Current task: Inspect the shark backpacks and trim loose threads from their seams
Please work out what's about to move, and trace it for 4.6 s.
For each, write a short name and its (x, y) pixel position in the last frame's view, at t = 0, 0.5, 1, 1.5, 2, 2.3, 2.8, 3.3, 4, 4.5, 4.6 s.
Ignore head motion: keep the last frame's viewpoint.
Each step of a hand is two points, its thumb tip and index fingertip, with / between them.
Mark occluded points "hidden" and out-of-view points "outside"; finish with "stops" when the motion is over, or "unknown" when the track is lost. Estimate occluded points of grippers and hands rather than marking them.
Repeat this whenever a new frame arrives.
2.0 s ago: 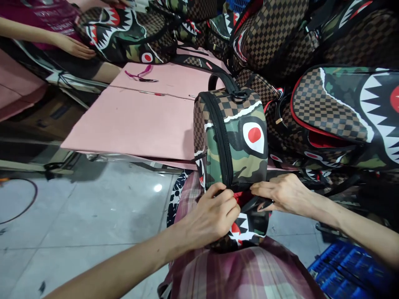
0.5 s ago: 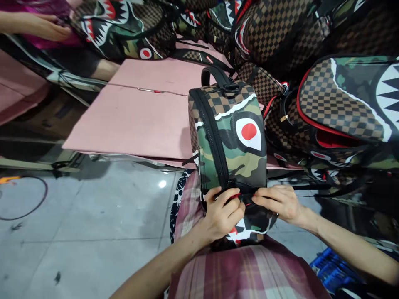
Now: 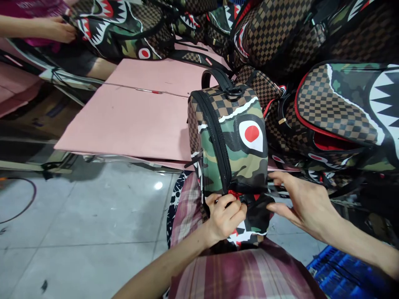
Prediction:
camo and checkered shark backpack: (231, 162) (229, 163) (228, 161) (229, 161) (229, 160) (230, 160) (230, 165) (224, 171) (250, 105) (231, 84) (226, 75)
small dark thread snips: (274, 193) (261, 196) (260, 196) (260, 195) (258, 196) (255, 198) (270, 161) (262, 164) (287, 208) (282, 111) (268, 114)
left hand: (240, 203)/(245, 208) (240, 204)/(245, 208) (239, 204)/(245, 208) (239, 203)/(244, 208) (240, 203)/(244, 208) (240, 204)/(243, 207) (242, 190)/(235, 193) (197, 130)/(188, 116) unknown
right hand: (271, 200)/(267, 183) (264, 194)/(264, 195) (261, 194)/(259, 195) (262, 193)/(261, 194) (262, 195)/(259, 196) (259, 196)/(256, 197) (268, 169)/(267, 159) (245, 168)/(249, 162) (271, 203)/(271, 206) unknown

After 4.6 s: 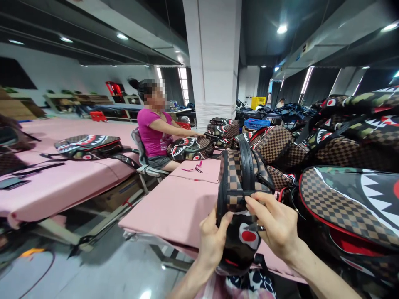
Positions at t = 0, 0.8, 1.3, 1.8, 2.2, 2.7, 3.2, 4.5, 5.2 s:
camo and checkered shark backpack: (242, 203) (244, 212) (227, 204) (230, 211) (231, 212) (233, 214) (235, 214) (237, 241) (227, 218)
small dark thread snips: (256, 228) (286, 176) (271, 196) (281, 201) (274, 208) (259, 192) (261, 182) (298, 178) (243, 160)
left hand: (229, 213)/(229, 200) (228, 220)/(229, 209) (239, 204)/(236, 186) (229, 215)/(224, 199) (219, 219)/(217, 211) (214, 216)/(217, 210) (216, 221)/(222, 212) (280, 229)/(281, 206) (245, 189)/(240, 194)
right hand: (257, 209)/(245, 199) (274, 169)/(274, 173) (261, 191)/(261, 200) (265, 193)/(257, 191) (263, 203)/(254, 196) (250, 192)/(246, 187) (252, 180)/(250, 178) (279, 182)/(266, 176) (243, 173)/(235, 173)

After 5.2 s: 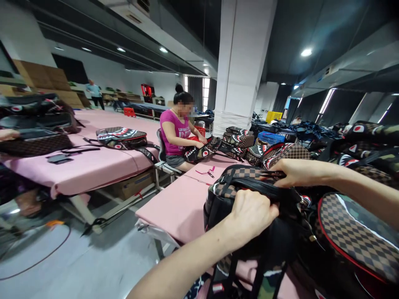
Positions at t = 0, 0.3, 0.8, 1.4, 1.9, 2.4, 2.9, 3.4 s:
camo and checkered shark backpack: (252, 228) (245, 224) (248, 221) (249, 229) (250, 222) (249, 223) (263, 247) (265, 239)
small dark thread snips: (273, 174) (263, 172) (267, 168) (265, 159) (266, 158) (265, 161) (288, 174) (277, 177)
left hand: (272, 204)/(265, 207) (266, 199)/(260, 203) (241, 188)/(244, 178) (248, 179)/(243, 181) (242, 166)/(236, 168) (245, 167)/(241, 170) (254, 173)/(250, 176) (275, 269)/(262, 251)
right hand: (274, 187)/(263, 186) (263, 186)/(250, 176) (260, 179)/(252, 178) (260, 175)/(260, 176) (260, 173)/(263, 166) (263, 174)/(267, 168) (282, 187)/(291, 190) (271, 190)/(280, 194)

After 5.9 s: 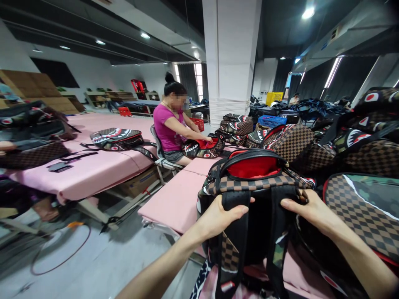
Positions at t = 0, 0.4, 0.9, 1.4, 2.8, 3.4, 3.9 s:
small dark thread snips: (302, 197) (276, 185) (257, 189) (254, 190) (251, 192) (263, 186) (248, 214)
right hand: (282, 202)/(280, 201) (282, 191)/(279, 180) (270, 189)/(259, 185) (270, 191)/(256, 188) (264, 190)/(256, 190) (266, 188)/(262, 185) (250, 188)/(248, 195)

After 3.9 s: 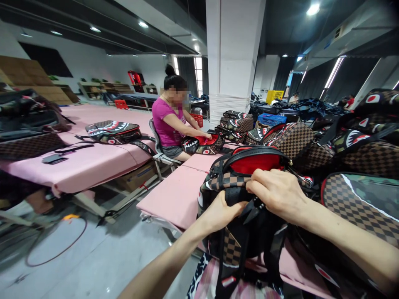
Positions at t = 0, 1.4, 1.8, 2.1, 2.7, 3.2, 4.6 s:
camo and checkered shark backpack: (251, 220) (243, 210) (258, 272) (263, 272) (267, 261) (276, 263) (275, 257)
small dark thread snips: (252, 209) (311, 212) (293, 213) (286, 211) (275, 204) (278, 228) (276, 219)
right hand: (255, 185)/(251, 191) (298, 202)/(296, 214) (284, 208)/(284, 219) (277, 207)/(276, 217) (270, 203)/(267, 194) (271, 228)/(268, 208) (286, 221)/(282, 217)

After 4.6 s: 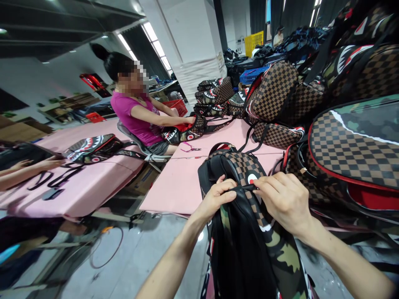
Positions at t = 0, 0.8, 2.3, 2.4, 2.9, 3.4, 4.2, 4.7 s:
camo and checkered shark backpack: (249, 228) (250, 228) (255, 219) (243, 220) (234, 230) (239, 244) (251, 264) (252, 264)
small dark thread snips: (248, 189) (250, 187) (295, 178) (290, 174) (291, 184) (293, 179) (350, 186) (277, 189)
right hand: (259, 187)/(255, 184) (261, 186)/(258, 185) (280, 178)/(282, 173) (279, 175)/(281, 169) (278, 183)/(279, 176) (285, 179)/(287, 174) (302, 180)/(296, 189) (287, 187)/(272, 190)

